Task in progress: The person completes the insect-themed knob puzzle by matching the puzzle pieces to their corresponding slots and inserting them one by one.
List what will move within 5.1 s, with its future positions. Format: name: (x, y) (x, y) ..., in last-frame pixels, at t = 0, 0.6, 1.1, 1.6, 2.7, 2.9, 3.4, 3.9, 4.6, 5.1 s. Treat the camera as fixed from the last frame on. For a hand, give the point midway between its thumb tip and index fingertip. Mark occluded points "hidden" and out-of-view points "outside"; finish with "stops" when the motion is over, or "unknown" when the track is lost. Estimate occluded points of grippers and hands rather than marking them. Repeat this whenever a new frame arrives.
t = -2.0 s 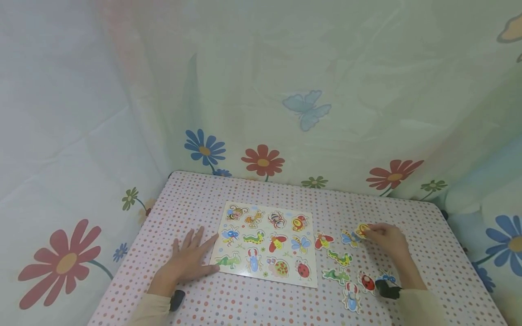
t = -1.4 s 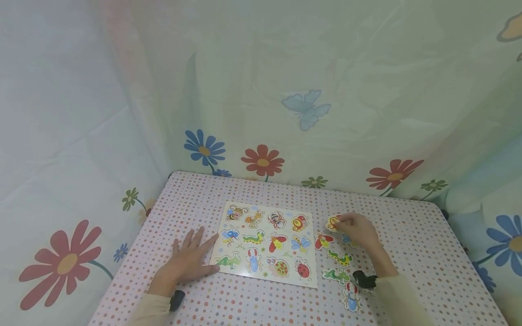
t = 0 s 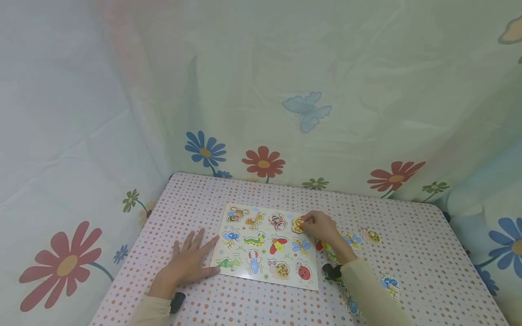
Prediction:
right hand: (314, 223) (312, 224) (311, 224) (319, 217) (369, 227) (380, 234) (401, 259) (401, 281) (399, 287) (400, 287)

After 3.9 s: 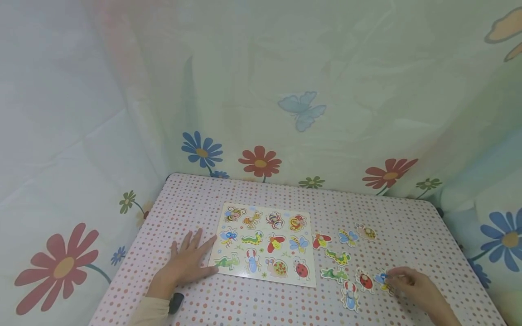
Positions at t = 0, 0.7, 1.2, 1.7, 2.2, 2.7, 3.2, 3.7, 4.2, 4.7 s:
blue-headed insect puzzle piece: (383, 280) (382, 279) (381, 278) (381, 273) (363, 263) (342, 257) (317, 246) (293, 242) (269, 237) (245, 235)
right hand: (397, 276) (395, 282) (395, 282) (394, 274) (377, 264) (356, 258) (331, 249) (308, 243) (284, 238) (260, 236)

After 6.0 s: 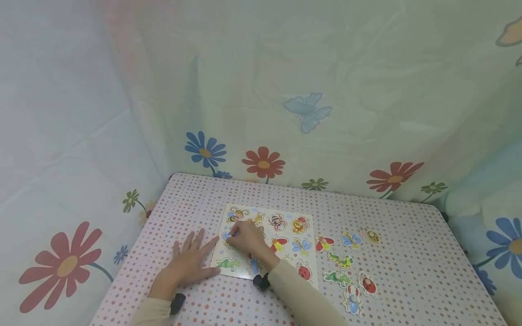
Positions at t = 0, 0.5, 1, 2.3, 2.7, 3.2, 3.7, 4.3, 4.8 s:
right hand: (240, 239) (240, 240) (245, 234) (300, 232) (320, 237) (344, 246) (351, 253) (351, 260) (351, 261)

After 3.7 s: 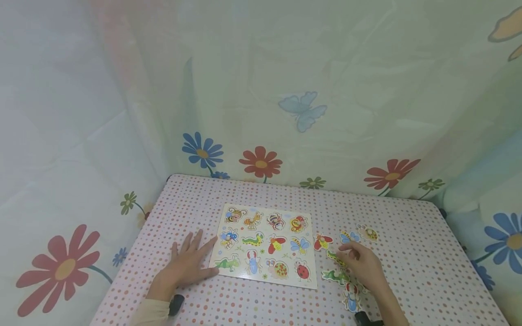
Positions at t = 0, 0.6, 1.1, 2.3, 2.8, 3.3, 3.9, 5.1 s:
green caterpillar puzzle piece: (334, 257) (334, 257) (334, 257) (323, 251) (305, 246) (288, 241) (271, 237) (247, 240)
right hand: (349, 251) (349, 258) (349, 259) (338, 252) (322, 248) (305, 242) (287, 238) (261, 239)

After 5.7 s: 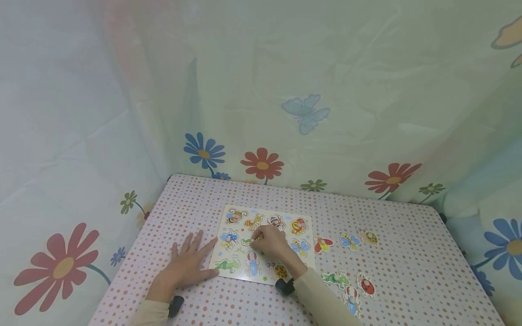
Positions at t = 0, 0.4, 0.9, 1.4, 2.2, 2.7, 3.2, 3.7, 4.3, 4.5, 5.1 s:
red-winged firefly puzzle piece: (324, 244) (324, 244) (324, 244) (324, 244) (324, 244) (322, 246) (321, 245) (322, 244) (322, 245) (319, 245) (302, 244)
right hand: (263, 243) (262, 243) (274, 233) (290, 233) (326, 233) (333, 240) (334, 243) (333, 243) (337, 244) (333, 243) (315, 240)

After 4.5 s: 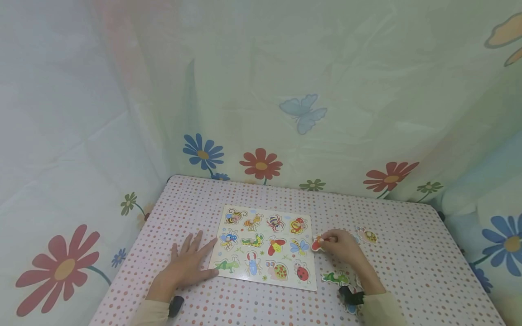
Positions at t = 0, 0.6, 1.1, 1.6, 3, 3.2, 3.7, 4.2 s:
red-winged firefly puzzle piece: (318, 244) (301, 243) (281, 243) (275, 245) stops
right hand: (332, 242) (314, 240) (294, 240) (287, 240) (287, 240) (290, 235) (301, 233) (314, 232)

